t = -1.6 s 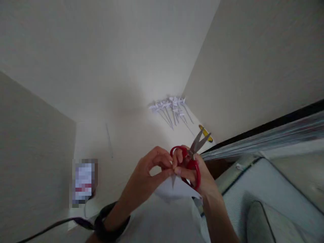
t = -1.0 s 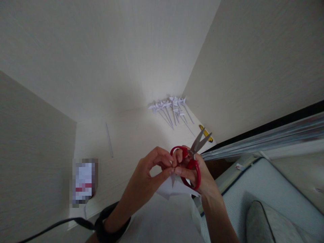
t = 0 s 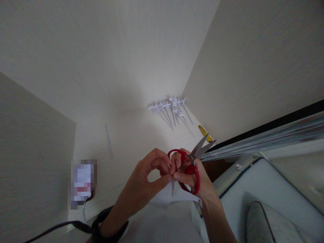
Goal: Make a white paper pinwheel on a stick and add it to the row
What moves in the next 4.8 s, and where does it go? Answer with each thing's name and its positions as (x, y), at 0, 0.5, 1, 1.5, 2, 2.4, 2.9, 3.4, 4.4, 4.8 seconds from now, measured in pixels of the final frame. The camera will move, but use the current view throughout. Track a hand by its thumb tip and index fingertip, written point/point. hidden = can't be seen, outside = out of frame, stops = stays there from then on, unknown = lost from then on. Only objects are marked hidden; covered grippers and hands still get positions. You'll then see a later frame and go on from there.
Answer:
white paper square with diagonal cuts: (174, 191) (175, 193) (174, 191) (175, 188) (175, 189) (175, 189) (174, 189) (173, 187) (173, 181) (173, 180)
left hand: (175, 174)/(170, 168) (176, 173)/(170, 167) (175, 171)/(170, 164) (174, 169)/(171, 160) (174, 169)/(172, 161) (175, 170)/(173, 161) (174, 170)/(171, 161) (174, 168)/(172, 162) (172, 168)/(173, 171) (171, 168)/(174, 171)
right hand: (171, 184)/(178, 168) (173, 180)/(179, 168) (172, 177)/(180, 166) (174, 176)/(180, 165) (172, 177)/(180, 165) (173, 177)/(181, 166) (172, 177)/(181, 164) (172, 177)/(180, 164) (172, 173)/(181, 164) (172, 174)/(181, 165)

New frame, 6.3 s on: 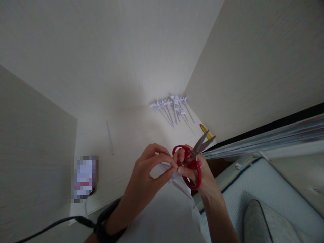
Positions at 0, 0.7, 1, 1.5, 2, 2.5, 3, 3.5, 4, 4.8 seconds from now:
red-handled scissors: (193, 154) (196, 156) (196, 156) (198, 156) (202, 159) (200, 160) (201, 162) (202, 162) (205, 165) (203, 163)
white paper square with diagonal cuts: (175, 179) (178, 184) (180, 185) (179, 183) (179, 184) (177, 184) (176, 186) (175, 186) (177, 190) (173, 190)
left hand: (174, 166)/(176, 169) (175, 169)/(178, 172) (175, 169)/(177, 171) (174, 167)/(177, 172) (174, 167)/(178, 172) (174, 165)/(176, 170) (174, 168)/(176, 172) (176, 169)/(178, 172) (178, 172)/(176, 176) (175, 171)/(174, 169)
right hand: (175, 174)/(182, 162) (178, 179)/(183, 165) (179, 179)/(183, 166) (177, 176)/(184, 163) (177, 176)/(187, 165) (175, 174)/(185, 165) (174, 176)/(185, 167) (175, 175)/(185, 166) (177, 176)/(187, 169) (173, 171)/(186, 166)

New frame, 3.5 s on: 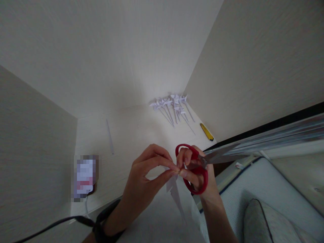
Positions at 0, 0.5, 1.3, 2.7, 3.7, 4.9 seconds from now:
red-handled scissors: (202, 161) (206, 164) (204, 162) (191, 166) (180, 168) (180, 166)
white paper square with diagonal cuts: (175, 186) (177, 189) (173, 190) (158, 196) (160, 193) (158, 193)
left hand: (177, 168)/(178, 172) (179, 171)/(177, 175) (176, 170)/(175, 169) (171, 166)/(167, 172) (170, 167)/(170, 167) (169, 164)/(168, 167)
right hand: (176, 175)/(186, 165) (178, 175)/(188, 168) (174, 170)/(187, 165) (179, 174)/(186, 168) (185, 171)/(187, 172) (180, 168)/(186, 171)

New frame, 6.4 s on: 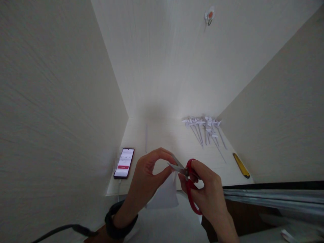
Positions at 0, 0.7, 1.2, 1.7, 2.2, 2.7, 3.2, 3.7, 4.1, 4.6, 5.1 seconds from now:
red-handled scissors: (187, 173) (186, 172) (199, 167) (202, 169) (208, 165) (205, 164) (185, 170) (184, 172) (186, 171) (186, 171) (185, 169)
white paper square with diagonal cuts: (165, 192) (166, 191) (166, 188) (169, 180) (172, 176) (173, 173) (173, 169) (169, 165) (169, 165) (169, 165) (164, 165)
left hand: (177, 165)/(176, 170) (176, 165)/(177, 167) (176, 162)/(175, 168) (177, 157)/(175, 164) (171, 156)/(170, 158) (170, 157)/(170, 153) (165, 152)/(164, 149) (164, 155)/(163, 152) (164, 155)/(163, 152) (164, 154)/(163, 152) (161, 154)/(159, 151)
right hand: (186, 175)/(193, 183) (189, 174)/(194, 181) (191, 166)/(199, 176) (192, 168)/(198, 176) (194, 165)/(197, 173) (195, 163)/(194, 172) (187, 174)/(186, 170) (184, 171)/(186, 170) stops

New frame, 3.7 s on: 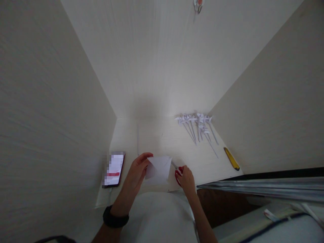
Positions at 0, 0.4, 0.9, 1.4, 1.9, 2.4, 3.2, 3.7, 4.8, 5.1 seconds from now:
red-handled scissors: (178, 171) (179, 170) (179, 170) (178, 168) (177, 168) (177, 167) (190, 172) stops
white paper square with diagonal cuts: (158, 169) (158, 170) (159, 169) (154, 169) (156, 169) (157, 170) (158, 170) (160, 172) (166, 170) (166, 170)
right hand: (177, 171)/(180, 169) (178, 170)/(181, 169) (178, 169)/(181, 167) (179, 169)/(180, 168) (179, 170)/(179, 168) (179, 171)/(179, 168) (174, 161)/(170, 155) (170, 167)/(173, 156) (167, 169)/(170, 156) (166, 169)/(170, 157)

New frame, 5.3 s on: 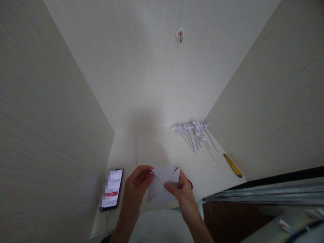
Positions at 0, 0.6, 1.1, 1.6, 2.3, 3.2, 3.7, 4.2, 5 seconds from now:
white paper square with diagonal cuts: (163, 184) (163, 186) (162, 185) (163, 186) (164, 185) (155, 174) (158, 174) (158, 175) (154, 173)
left hand: (154, 174)/(152, 170) (152, 173)/(151, 172) (150, 173)/(149, 172) (150, 171)/(148, 170) (163, 183)/(159, 173) (153, 172)/(150, 166) (158, 175)/(153, 171) (158, 175)/(153, 170) (153, 172)/(148, 169)
right hand: (164, 184)/(168, 170) (163, 184)/(167, 170) (163, 184)/(167, 170) (163, 184)/(167, 171) (163, 184)/(168, 172) (179, 173)/(174, 172) (169, 178)/(172, 174) (171, 179)/(173, 174) (172, 180)/(173, 174)

